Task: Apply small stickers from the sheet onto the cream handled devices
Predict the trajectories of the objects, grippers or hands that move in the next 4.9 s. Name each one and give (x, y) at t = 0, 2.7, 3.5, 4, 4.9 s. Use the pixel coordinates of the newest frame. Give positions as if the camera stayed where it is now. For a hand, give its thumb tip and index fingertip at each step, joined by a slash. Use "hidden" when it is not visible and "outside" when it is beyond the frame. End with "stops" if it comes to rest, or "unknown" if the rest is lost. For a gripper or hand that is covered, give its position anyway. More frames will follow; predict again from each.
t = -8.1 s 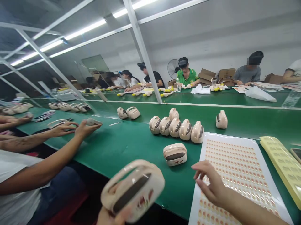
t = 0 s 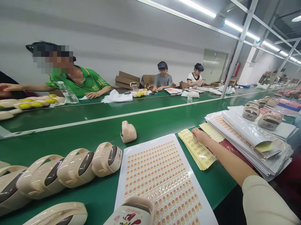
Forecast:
right hand: (192, 134)/(192, 134) (213, 160)/(210, 155) (207, 154)/(202, 149) (211, 168)/(206, 146) (207, 172)/(202, 146)

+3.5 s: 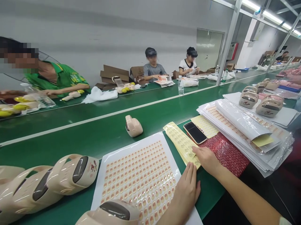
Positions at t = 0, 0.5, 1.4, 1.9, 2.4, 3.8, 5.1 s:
left hand: (195, 181)/(198, 166) (194, 171)/(184, 154) (189, 174)/(181, 156) (188, 174)/(182, 154) (196, 181)/(190, 156) (196, 177)/(178, 138) unknown
right hand: (198, 154)/(192, 149) (203, 169)/(197, 144) (200, 173)/(193, 144) (198, 176)/(196, 145) (203, 167)/(198, 142) (194, 183)/(187, 128) (203, 111)/(204, 113)

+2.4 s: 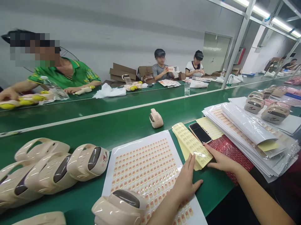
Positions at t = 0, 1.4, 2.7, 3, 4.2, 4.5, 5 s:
stack of yellow sticker sheets: (192, 145) (194, 145) hidden (188, 148) (190, 152) stops
left hand: (199, 179)/(194, 155) (203, 173)/(186, 136) unknown
right hand: (207, 167)/(203, 142) (203, 177)/(195, 127) (215, 111)/(214, 113) (203, 143)/(194, 137) (197, 145)/(197, 136) (199, 145)/(199, 138) (190, 120)/(196, 111)

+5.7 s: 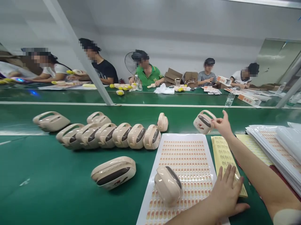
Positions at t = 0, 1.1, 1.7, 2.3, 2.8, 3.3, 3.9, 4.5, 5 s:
cream handled device with cartoon print: (168, 184) (168, 184) (171, 185) (165, 192) (182, 196) (181, 193) (180, 189) (202, 191) (200, 187)
cream handled device with cartoon print: (205, 122) (183, 149) stops
left hand: (253, 213)/(243, 178) outside (181, 204)/(155, 174) (147, 192)/(168, 179) (151, 196)/(173, 183) unknown

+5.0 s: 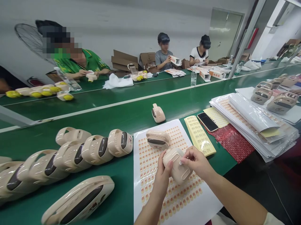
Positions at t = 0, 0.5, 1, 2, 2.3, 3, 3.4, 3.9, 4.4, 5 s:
cream handled device with cartoon print: (177, 164) (172, 169) (151, 183) (161, 190) (165, 185) (165, 185) (168, 184) (158, 189) (171, 192) (181, 204)
left hand: (170, 158)/(167, 151) (161, 160)/(166, 155) (129, 186)/(142, 170) (139, 199)/(149, 181) (148, 191)/(157, 177) (148, 190)/(160, 174) (157, 190)/(168, 166) (145, 194)/(152, 175) (167, 215)/(155, 174) (178, 222)/(169, 180)
right hand: (179, 159)/(183, 162) (197, 154)/(196, 156) (207, 153)/(206, 148) (194, 183)/(194, 187) (179, 179)/(178, 185) (178, 180)/(174, 182) (173, 181)/(178, 163) (197, 195)/(191, 185) (199, 182)/(200, 185) (182, 194)/(188, 198)

